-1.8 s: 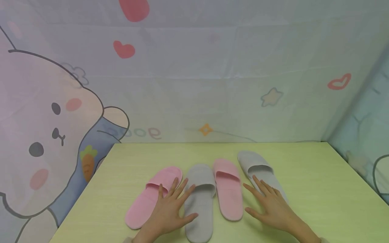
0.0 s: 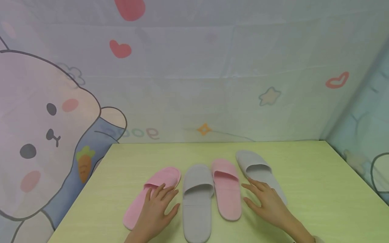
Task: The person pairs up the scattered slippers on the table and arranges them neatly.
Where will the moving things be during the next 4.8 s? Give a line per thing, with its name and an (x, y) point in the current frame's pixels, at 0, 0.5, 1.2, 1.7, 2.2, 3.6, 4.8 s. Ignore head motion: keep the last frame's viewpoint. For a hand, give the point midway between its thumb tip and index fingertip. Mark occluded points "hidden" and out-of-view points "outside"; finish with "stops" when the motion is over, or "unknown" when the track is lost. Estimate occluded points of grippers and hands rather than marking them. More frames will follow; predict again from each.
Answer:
left hand: (178, 193) (173, 193) (168, 191) (165, 189) (163, 187) (166, 182) (168, 183)
right hand: (239, 187) (236, 188) (233, 186) (230, 183) (230, 181) (223, 176) (218, 175)

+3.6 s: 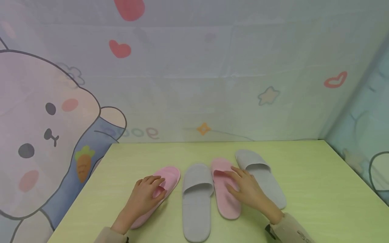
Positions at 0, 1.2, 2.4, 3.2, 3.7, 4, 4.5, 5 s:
right hand: (222, 175) (217, 174) (214, 169) (213, 167) stops

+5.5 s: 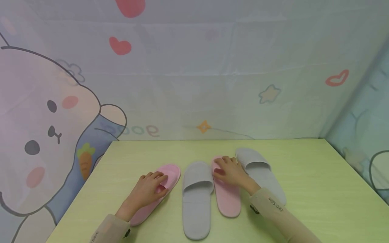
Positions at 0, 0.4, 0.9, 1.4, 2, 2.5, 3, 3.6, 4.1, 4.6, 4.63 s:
pink slipper: (154, 195) (154, 195) (154, 195) (154, 195) (150, 195) (147, 196) (145, 196) (143, 196) stops
pink slipper: (227, 186) (227, 188) (227, 188) (228, 190) (228, 190) (227, 190) (225, 190) (219, 192) (213, 194) (206, 195) (205, 195)
left hand: (168, 181) (168, 181) (168, 180) (168, 180) (163, 180) (161, 180) (159, 180) (157, 180) stops
right hand: (211, 164) (213, 163) (214, 163) (215, 163) (215, 163) (214, 162) (212, 161) (207, 162) (200, 163) (193, 165) (193, 165)

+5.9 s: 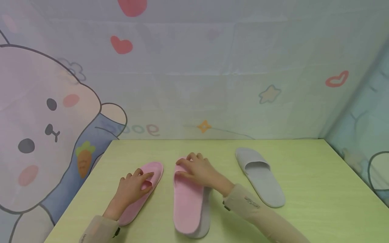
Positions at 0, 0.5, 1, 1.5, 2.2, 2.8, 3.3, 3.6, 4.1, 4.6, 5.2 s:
pink slipper: (188, 196) (183, 196) (176, 196) (175, 197) (169, 199) stops
left hand: (154, 177) (153, 177) (151, 178) (151, 177) (149, 177) (147, 177) (147, 177) (147, 177) (146, 181) (143, 185) (139, 195)
right hand: (176, 166) (170, 167) (165, 168) (162, 170) (157, 172) (157, 174) (157, 175) (157, 175) (160, 178) (160, 186) (159, 196)

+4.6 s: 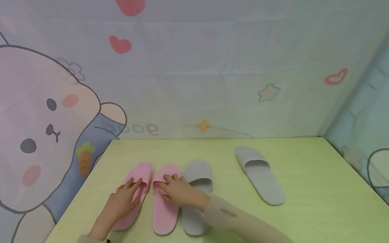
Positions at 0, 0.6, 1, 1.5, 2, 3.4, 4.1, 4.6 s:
pink slipper: (133, 196) (133, 196) (133, 196) (133, 196) (133, 196) (134, 195) (138, 191) (140, 187)
pink slipper: (167, 199) (167, 199) (167, 199) (167, 199) (167, 199) (167, 198) (168, 195) (169, 190)
left hand: (143, 185) (139, 194) (138, 201) (137, 211) (135, 216) (134, 214) (137, 208) (139, 203)
right hand: (160, 185) (159, 195) (158, 200) (155, 214) (156, 223) (160, 222) (162, 217) (162, 212)

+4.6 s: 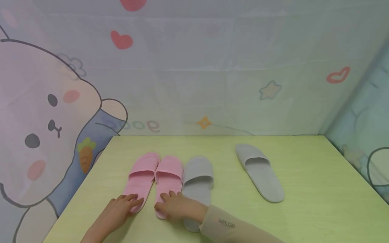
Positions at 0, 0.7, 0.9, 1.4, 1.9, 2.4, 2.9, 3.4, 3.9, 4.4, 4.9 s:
pink slipper: (140, 183) (143, 178) (144, 176) (147, 172) (148, 170) stops
pink slipper: (169, 187) (171, 180) (171, 178) (172, 174) (174, 171) stops
left hand: (140, 199) (143, 194) (143, 192) (147, 188) (150, 184) (151, 183) (151, 183) (151, 184) (152, 191) (158, 195) (165, 195)
right hand: (163, 208) (165, 199) (166, 197) (167, 193) (168, 191) (168, 188) (168, 186) (167, 186) (171, 190) (177, 191) (186, 193)

